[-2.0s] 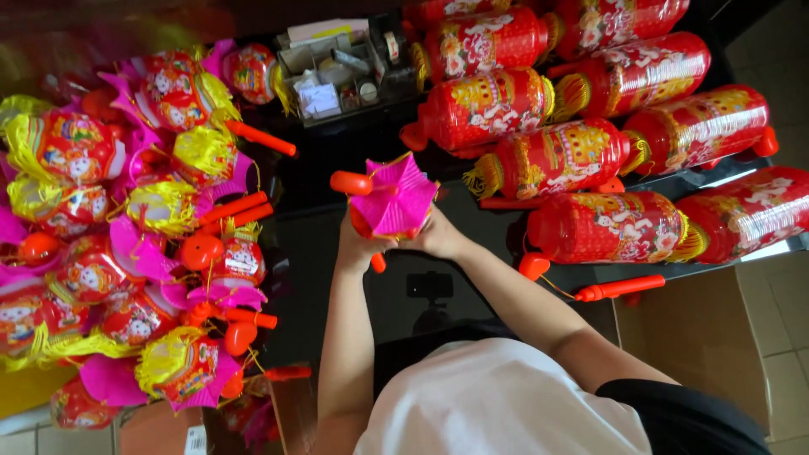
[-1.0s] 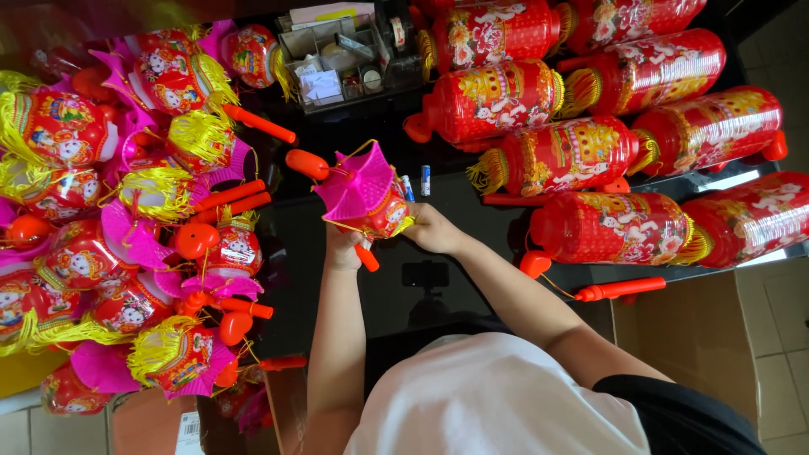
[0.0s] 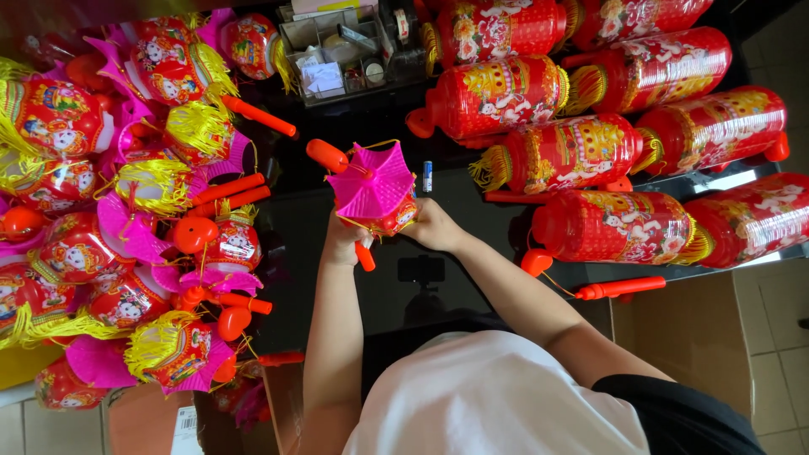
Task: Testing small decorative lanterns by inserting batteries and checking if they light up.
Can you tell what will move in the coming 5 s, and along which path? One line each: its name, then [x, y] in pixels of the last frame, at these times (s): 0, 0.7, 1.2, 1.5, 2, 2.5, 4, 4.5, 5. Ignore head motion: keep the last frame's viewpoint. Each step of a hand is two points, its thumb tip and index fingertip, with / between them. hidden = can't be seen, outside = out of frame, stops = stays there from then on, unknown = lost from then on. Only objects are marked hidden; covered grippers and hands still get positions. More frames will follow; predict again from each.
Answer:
small round red lantern with pink roof and yellow tassel: [378, 196] [370, 196] [391, 227] [393, 228] [393, 227] [398, 218] [372, 204] [355, 182] [394, 265]
red plastic lantern handle tube: [363, 252] [356, 252] [353, 260] [354, 261] [354, 261] [357, 258] [331, 254] [384, 259] [465, 248]
left hand: [377, 233]/[372, 209] [383, 244]/[378, 190] [378, 256]/[383, 191] [378, 257]/[385, 191] [380, 260]/[388, 191] [380, 253]/[389, 188] [331, 216]/[318, 203] [371, 242]/[366, 233] [289, 325]/[277, 254]
right hand: [389, 231]/[387, 224] [404, 241]/[406, 169] [412, 229]/[410, 198] [418, 206]/[419, 202] [426, 211]/[429, 160] [434, 193]/[426, 207] [390, 231]/[401, 188] [389, 288]/[384, 247] [450, 260]/[444, 224]

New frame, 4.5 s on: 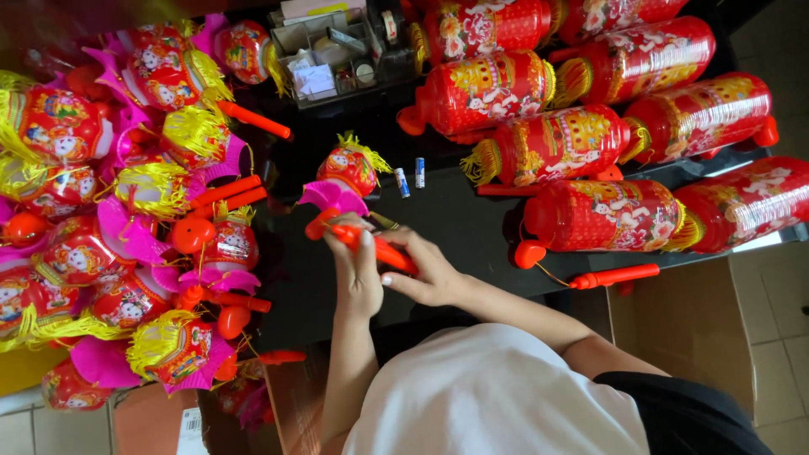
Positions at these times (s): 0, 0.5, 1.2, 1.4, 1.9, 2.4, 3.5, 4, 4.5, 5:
small round red lantern with pink roof and yellow tassel: [346, 176] [383, 253] [340, 246] [342, 244] [340, 225] [321, 224] [296, 240] stops
red plastic lantern handle tube: [377, 250] [452, 233] [433, 199] [434, 195] [421, 210] [425, 203] [404, 199] [406, 199] stops
left hand: [364, 233]/[359, 226] [286, 317]/[272, 248] [310, 240]/[335, 215] [315, 234]/[340, 216] [329, 225]/[314, 207] [395, 260]/[390, 246] [384, 189]/[389, 173] [382, 195]/[385, 176] [381, 186]/[383, 174] [380, 184]/[382, 173]
right hand: [382, 278]/[376, 238] [438, 245]/[431, 210] [449, 188]/[420, 196] [444, 189]/[423, 194] [431, 196]/[403, 215] [434, 191]/[416, 215] [416, 209]/[409, 205] [433, 198]/[435, 207] [439, 195]/[433, 211] [441, 194]/[434, 212]

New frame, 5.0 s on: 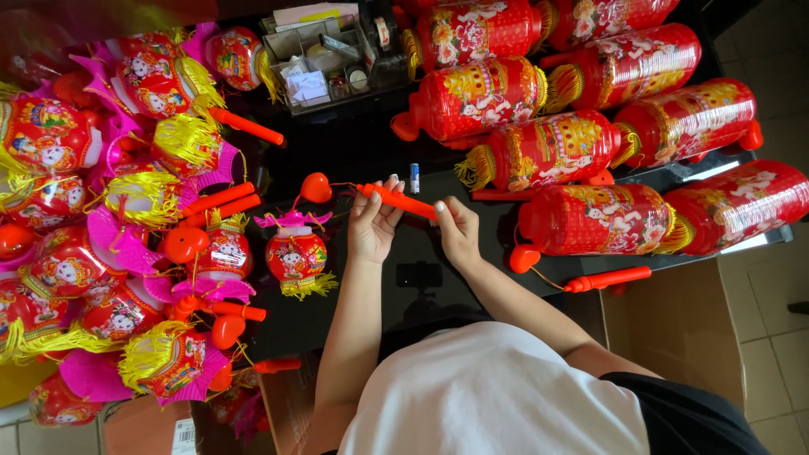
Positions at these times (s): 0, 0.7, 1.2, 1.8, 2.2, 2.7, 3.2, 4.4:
red plastic lantern handle tube: [407, 203] [410, 200] [411, 200] [413, 201] [416, 200] [375, 202] stops
left hand: [377, 193]/[379, 181] [378, 192]/[378, 180] [378, 191]/[377, 178] [377, 191]/[377, 179] [371, 192]/[382, 191] [365, 186]/[362, 192] [369, 186]/[369, 191] [371, 186]/[372, 189]
right hand: [438, 203]/[431, 220] [426, 206]/[426, 194] [423, 209]/[429, 195] [424, 208]/[433, 194] [424, 208]/[435, 199] [404, 197]/[413, 178] [391, 183]/[394, 164] [392, 195]/[396, 193]

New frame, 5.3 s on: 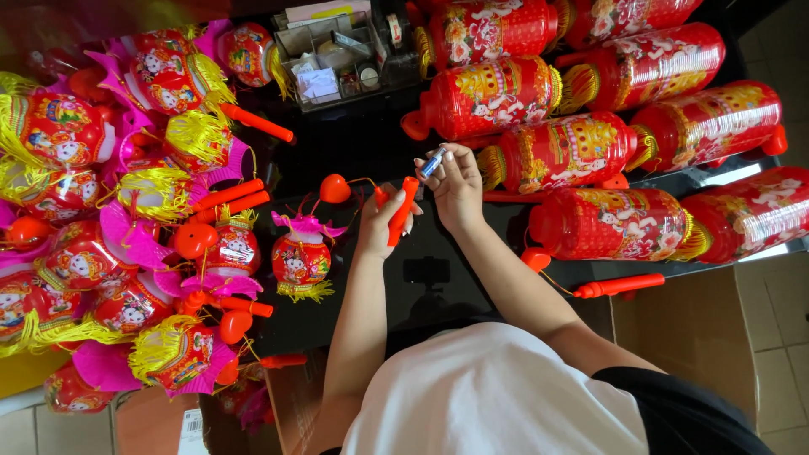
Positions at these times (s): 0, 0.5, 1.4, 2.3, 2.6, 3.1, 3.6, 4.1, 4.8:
blue and white AA battery: hidden hidden hidden [428, 163] [418, 172] [439, 181] [427, 172] hidden hidden
left hand: [403, 193]/[399, 202] [413, 198]/[404, 208] [407, 193]/[397, 204] [401, 190]/[393, 202] [407, 194]/[396, 204] [426, 208]/[407, 212] [419, 200]/[402, 208] [406, 189]/[394, 202] [372, 178]/[380, 177]
right hand: [448, 153]/[444, 147] [445, 157]/[441, 151] [418, 181]/[409, 177] [430, 167]/[432, 149] [425, 176]/[422, 159] [433, 184]/[430, 174] [428, 169]/[429, 150] [411, 182]/[407, 168] [406, 210]/[402, 180]

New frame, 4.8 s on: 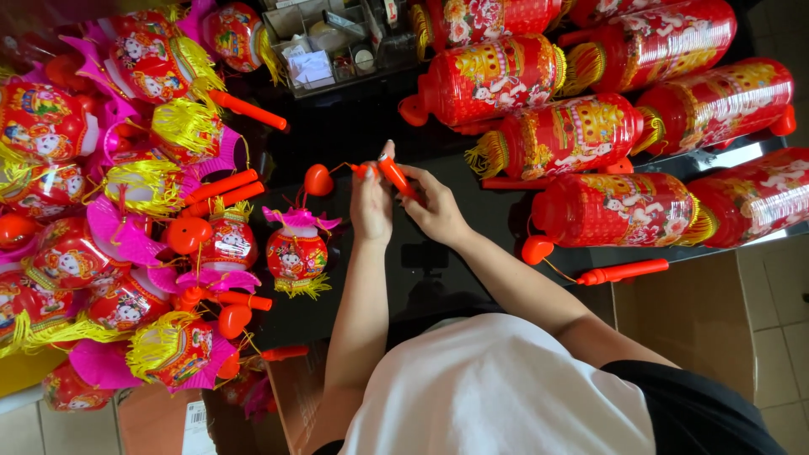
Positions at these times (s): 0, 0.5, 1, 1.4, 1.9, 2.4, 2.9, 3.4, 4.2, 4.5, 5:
left hand: [370, 166]/[378, 165] [368, 167]/[374, 155] [374, 167]/[375, 154] [375, 168]/[372, 154] [389, 170]/[384, 155] [386, 170]/[381, 155] [390, 173]/[377, 152] stops
right hand: [406, 199]/[401, 168] [396, 199]/[398, 186] [398, 194]/[401, 183] [400, 192]/[401, 181] [401, 195]/[408, 182] [400, 190]/[402, 177] [404, 190]/[400, 172] [407, 190]/[396, 194] [397, 201]/[407, 182] [403, 189]/[399, 184] [393, 201]/[400, 182]

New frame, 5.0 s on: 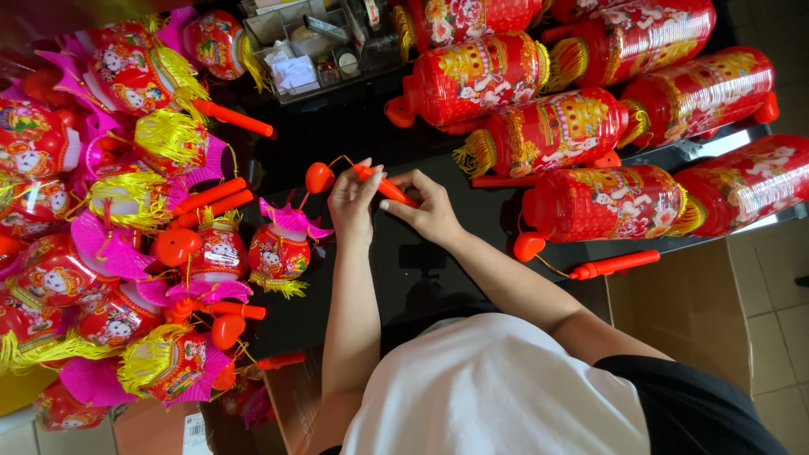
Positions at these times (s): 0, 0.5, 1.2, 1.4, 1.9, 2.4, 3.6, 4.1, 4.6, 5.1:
small round red lantern with pink roof and yellow tassel: [279, 252] [279, 252] [279, 252] [279, 252] [283, 245] [281, 236] [303, 219] [324, 213] [359, 212] [363, 212]
red plastic lantern handle tube: [393, 192] [394, 195] [396, 201] [395, 197] [401, 209] [403, 205] [411, 188] [418, 183] [425, 190] [425, 185]
left hand: [381, 175]/[367, 158] [382, 181]/[373, 163] [380, 179]/[375, 162] [379, 181]/[374, 162] [383, 181]/[378, 163] [382, 186]/[383, 162] [406, 231]/[393, 207] [348, 227]/[296, 195] [336, 217]/[348, 194] [349, 221]/[351, 192]
right hand: [383, 204]/[389, 184] [388, 201]/[388, 196] [395, 188]/[382, 191] [387, 203]/[388, 191] [400, 185]/[385, 195] [404, 181]/[392, 209] [411, 171]/[395, 189] [420, 165]/[402, 186] [424, 165]/[402, 180] [427, 156]/[404, 171]

